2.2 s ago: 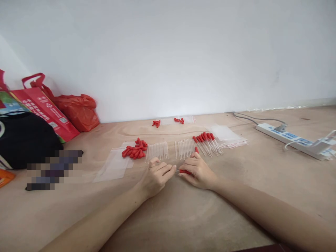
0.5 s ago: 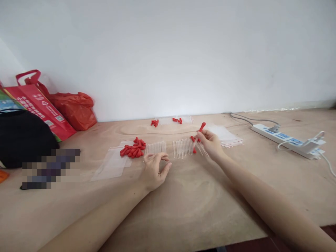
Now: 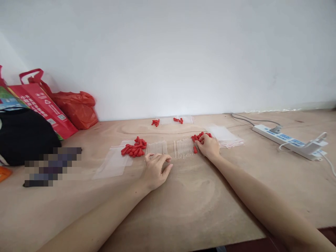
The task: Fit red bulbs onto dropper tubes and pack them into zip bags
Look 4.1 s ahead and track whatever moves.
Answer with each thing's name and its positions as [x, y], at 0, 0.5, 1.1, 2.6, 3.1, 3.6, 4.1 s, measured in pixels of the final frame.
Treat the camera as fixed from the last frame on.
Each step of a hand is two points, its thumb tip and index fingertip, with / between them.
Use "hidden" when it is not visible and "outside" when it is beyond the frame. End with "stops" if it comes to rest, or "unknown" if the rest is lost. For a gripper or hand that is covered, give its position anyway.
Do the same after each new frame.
red rubber bulb: [195, 150] [194, 149] [196, 147] [180, 159] [179, 162] [179, 163] [177, 165]
clear dropper tube: hidden hidden [172, 147] [171, 160] [172, 163] stops
left hand: [170, 165]/[171, 162] [170, 156]/[168, 157] [175, 142]/[170, 144] [164, 161]/[171, 161] [163, 163]/[173, 162] [167, 163]/[172, 164] [166, 165]/[174, 166]
right hand: [197, 141]/[200, 142] [193, 146]/[197, 150] [195, 147]/[198, 151] [177, 163]/[173, 160] [178, 165]/[174, 164] [176, 166]/[175, 165] [175, 168]/[174, 167]

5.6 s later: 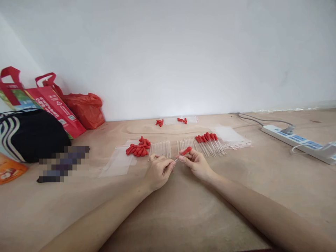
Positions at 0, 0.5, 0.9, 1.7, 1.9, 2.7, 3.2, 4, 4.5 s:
red rubber bulb: [186, 150] [207, 133] [209, 136] hidden hidden hidden hidden hidden hidden
clear dropper tube: [177, 159] [213, 143] [214, 145] hidden hidden hidden hidden hidden hidden
red rubber bulb: hidden hidden hidden hidden hidden [151, 140] [170, 166] stops
clear dropper tube: hidden hidden hidden hidden hidden [192, 144] [183, 165] [181, 167] [179, 163]
left hand: [174, 163]/[173, 170] [174, 163]/[174, 162] [172, 163]/[173, 163] [144, 143]/[148, 141] [146, 141]/[150, 142] [151, 138]/[151, 141] [177, 170]/[172, 167] [168, 166]/[169, 168] [171, 165]/[173, 165]
right hand: [180, 157]/[180, 154] [208, 137]/[209, 140] [206, 137]/[209, 138] [200, 145]/[202, 151] [200, 145]/[202, 149] [195, 147]/[197, 151] [190, 166]/[193, 165] [184, 165]/[185, 166] [183, 163]/[184, 164]

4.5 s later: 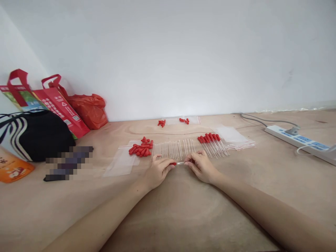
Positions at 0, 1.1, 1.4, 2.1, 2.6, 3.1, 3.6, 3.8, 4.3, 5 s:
red rubber bulb: [173, 164] [175, 170] [174, 171] [174, 170] [173, 166] [193, 133] [203, 136] stops
clear dropper tube: [182, 163] [182, 169] [181, 171] [182, 169] [181, 165] [200, 141] [207, 144] [207, 143] hidden hidden
left hand: [173, 165]/[176, 165] [176, 171]/[177, 173] [177, 172]/[178, 174] [177, 171]/[178, 172] [175, 167]/[176, 168] [166, 162]/[165, 154] [164, 161]/[162, 159] [164, 161]/[163, 160] [168, 161]/[170, 159] [167, 161]/[169, 161]
right hand: [186, 163]/[187, 164] [184, 168]/[183, 171] [183, 169]/[182, 173] [183, 167]/[183, 173] [182, 165]/[180, 169] [202, 145]/[200, 145] [210, 145]/[210, 145] [209, 145]/[210, 146] [196, 147]/[199, 150] [200, 148]/[205, 150]

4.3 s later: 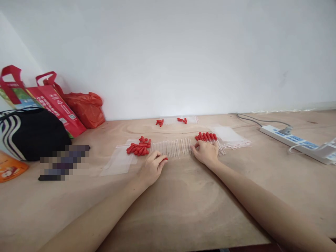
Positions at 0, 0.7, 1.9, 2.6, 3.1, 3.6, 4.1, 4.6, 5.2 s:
red rubber bulb: [165, 160] [163, 159] [167, 159] [170, 164] [170, 167] [170, 164] [192, 136] stops
clear dropper tube: hidden [194, 146] [177, 159] [178, 163] [178, 165] [176, 164] [198, 143] [198, 145] hidden
left hand: [165, 160]/[168, 158] [165, 160]/[166, 160] [168, 160]/[170, 160] [172, 165]/[172, 167] [172, 167]/[173, 170] [171, 165]/[172, 167] [161, 157]/[160, 147] [152, 153]/[150, 146] [146, 151]/[142, 150]
right hand: [193, 146]/[196, 149] [197, 147]/[201, 150] [182, 159]/[182, 162] [182, 161]/[184, 164] [181, 164]/[182, 167] [179, 165]/[180, 167] [198, 145]/[197, 144] [198, 145]/[197, 145] [190, 143]/[193, 146]

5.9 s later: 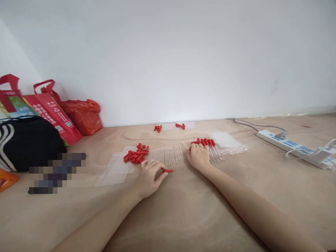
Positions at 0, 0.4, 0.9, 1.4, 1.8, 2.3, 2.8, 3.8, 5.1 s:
red rubber bulb: [168, 171] [172, 176] [172, 168] [172, 174] [172, 178] [173, 180] [172, 178] [194, 144] [194, 144]
clear dropper tube: [186, 148] [184, 160] [180, 167] [180, 173] [180, 176] [181, 178] [180, 175] [196, 152] hidden
left hand: [165, 171]/[165, 171] [171, 177]/[173, 174] [170, 169]/[173, 171] [173, 173]/[174, 176] [174, 176]/[174, 180] [175, 178]/[174, 181] [175, 176]/[174, 179] [170, 172]/[170, 176] [140, 157]/[137, 159]
right hand: [189, 150]/[191, 152] [193, 165]/[186, 162] [187, 169]/[184, 171] [184, 174]/[183, 175] [185, 175]/[184, 178] [184, 176]/[184, 181] [182, 175]/[183, 179] [198, 147]/[198, 147] [181, 151]/[184, 153]

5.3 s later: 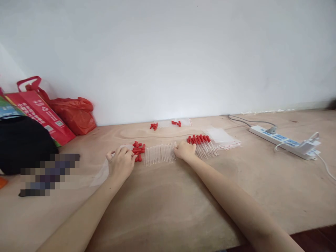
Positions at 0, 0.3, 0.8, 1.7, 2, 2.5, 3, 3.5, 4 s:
red rubber bulb: hidden [138, 156] [169, 171] [170, 168] [170, 167] [170, 170] [170, 172] [168, 176] [169, 177]
clear dropper tube: [176, 148] [178, 142] [187, 156] [180, 167] [179, 167] [179, 169] [178, 171] [178, 174] [178, 175]
left hand: [135, 154]/[133, 158] [142, 155]/[140, 159] [165, 173]/[168, 171] [170, 170]/[173, 171] [169, 169]/[172, 171] [172, 171]/[174, 174] [173, 173]/[173, 176] [173, 176]/[172, 180] [174, 176]/[174, 180]
right hand: [177, 148]/[179, 150] [179, 145]/[181, 148] [193, 159]/[188, 158] [185, 167]/[183, 169] [185, 167]/[183, 168] [184, 169]/[181, 171] [183, 171]/[179, 172] [181, 173]/[180, 177] [180, 174]/[178, 178]

